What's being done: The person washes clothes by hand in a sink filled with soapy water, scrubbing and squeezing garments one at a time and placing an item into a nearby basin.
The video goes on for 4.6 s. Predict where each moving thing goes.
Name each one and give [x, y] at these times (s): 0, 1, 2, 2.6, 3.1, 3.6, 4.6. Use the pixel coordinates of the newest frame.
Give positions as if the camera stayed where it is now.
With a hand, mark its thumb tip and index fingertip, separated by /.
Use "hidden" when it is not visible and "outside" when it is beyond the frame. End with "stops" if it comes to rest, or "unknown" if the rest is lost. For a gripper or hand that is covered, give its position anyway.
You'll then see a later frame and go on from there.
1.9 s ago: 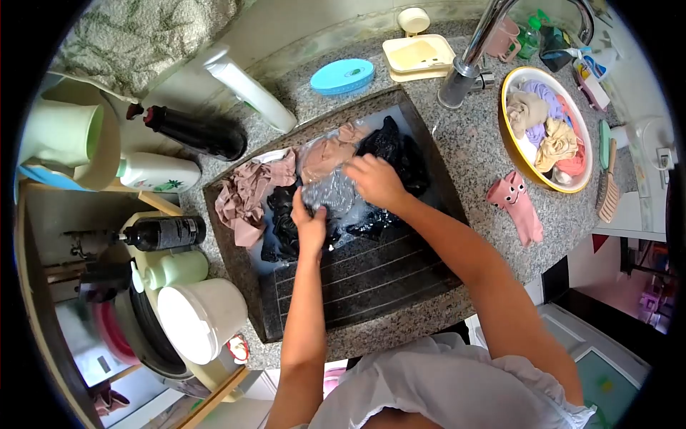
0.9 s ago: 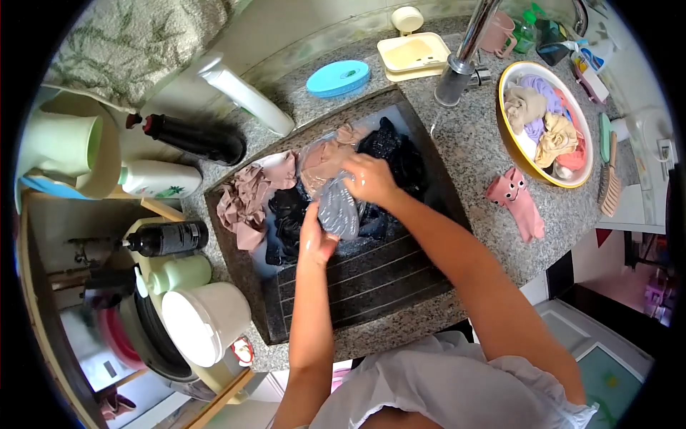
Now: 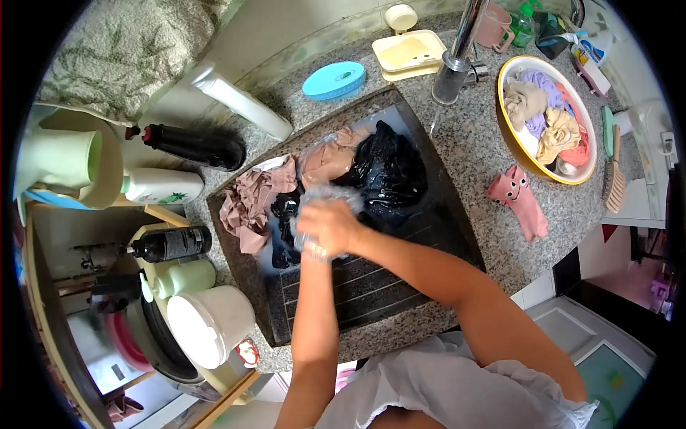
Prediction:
small gray garment: [327, 202] [322, 212] [328, 208] [343, 212] [337, 194] [314, 215] [309, 215]
left hand: [310, 198]/[323, 190] [307, 182]/[331, 184] [312, 195]/[318, 188] [323, 199]/[334, 195] [338, 204]/[325, 190] [341, 204]/[335, 197] [302, 197]/[320, 192]
right hand: [307, 245]/[306, 237] [300, 278]/[289, 275] [331, 205]/[320, 200] [343, 178]/[340, 173] [354, 188]/[341, 180] [307, 214]/[303, 201] [298, 246]/[296, 235]

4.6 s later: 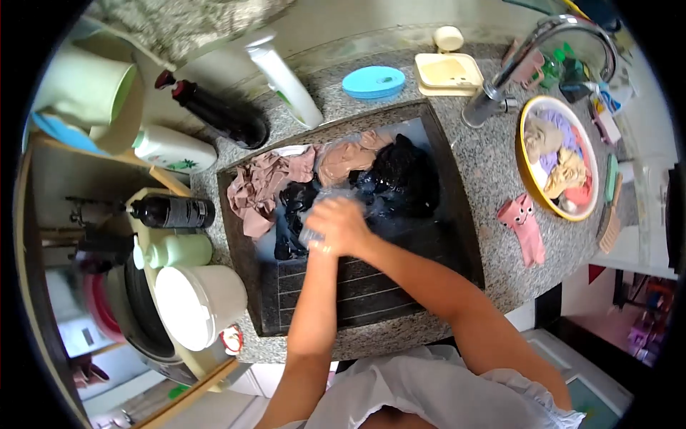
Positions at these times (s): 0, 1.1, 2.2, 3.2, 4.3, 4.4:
small gray garment: [327, 207] [336, 201] [336, 206] [343, 193] [353, 224] [351, 224]
left hand: [322, 188]/[341, 187] [328, 181]/[346, 176] [320, 180]/[339, 184] [343, 204]/[335, 184] [323, 219]/[367, 208] [339, 217]/[361, 209]
right hand: [312, 236]/[312, 224] [309, 257]/[306, 245] [310, 269]/[303, 262] [358, 187]/[346, 180] [361, 228]/[346, 206] [364, 251]/[347, 234]

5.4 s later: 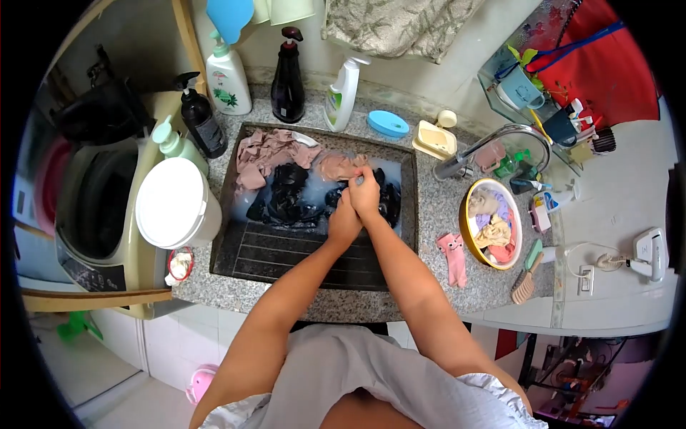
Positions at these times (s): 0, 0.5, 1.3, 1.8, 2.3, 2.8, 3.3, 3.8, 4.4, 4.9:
small gray garment: [357, 182] [365, 204] [421, 203] [505, 205] stops
beige underwear: [339, 166] [339, 166] [339, 166] [339, 166] [339, 166] [339, 166] [339, 166] [339, 166] [356, 173] [358, 197]
large black garment: [285, 196] [285, 196] [285, 196] [285, 196] [284, 194] [309, 221] [294, 214] [290, 208] [290, 197] [259, 191]
second black garment: [387, 198] [387, 198] [387, 198] [387, 198] [376, 195] [366, 201] [352, 208] [331, 208] hidden hidden
left hand: [367, 207]/[350, 194] [373, 215]/[375, 210] [371, 248]/[370, 212] [315, 232]/[313, 217] [309, 214]/[296, 185] [317, 257]/[318, 235] [261, 238]/[262, 217] [271, 207]/[279, 186] [339, 217]/[346, 193] [280, 210]/[285, 206]
right hand: [349, 177]/[353, 173] [353, 170]/[347, 165] [429, 202]/[447, 196] [495, 204]/[503, 201] [345, 226]/[351, 199] [355, 214]/[360, 208] [314, 240]/[318, 238] [294, 211]/[282, 210] [342, 178]/[347, 160] [369, 196]/[375, 191]

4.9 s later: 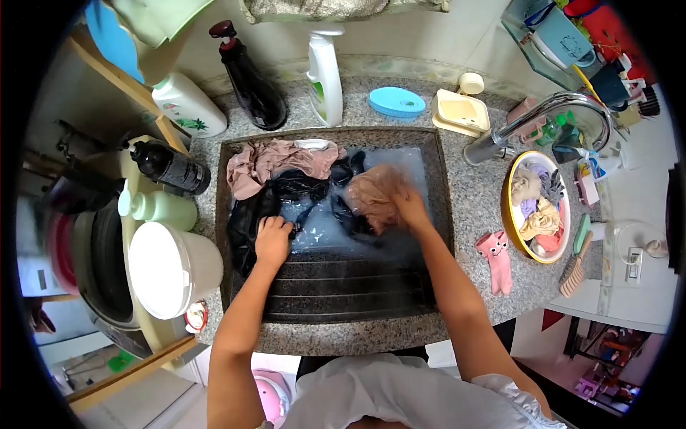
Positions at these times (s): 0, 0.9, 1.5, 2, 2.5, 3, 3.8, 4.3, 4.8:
beige underwear: [377, 195] [364, 216] [363, 203] [365, 218] [352, 244] [338, 257] [277, 217] [320, 208] [328, 215]
large black garment: [260, 214] [274, 217] stops
left hand: [286, 233]/[292, 227] [363, 213]/[355, 192] [352, 201]/[345, 199] [358, 217]/[342, 198] [314, 228]/[315, 230] [235, 221]/[252, 219] [158, 146]/[202, 115] [242, 166]/[254, 159] [260, 200]/[259, 177]
right hand: [389, 194]/[397, 185] [364, 222]/[372, 197] [368, 209]/[374, 204] [374, 217]/[380, 204] [392, 247]/[399, 239] [449, 198]/[452, 201] [317, 202]/[316, 187] [413, 147]/[405, 141] [404, 160]/[412, 155]

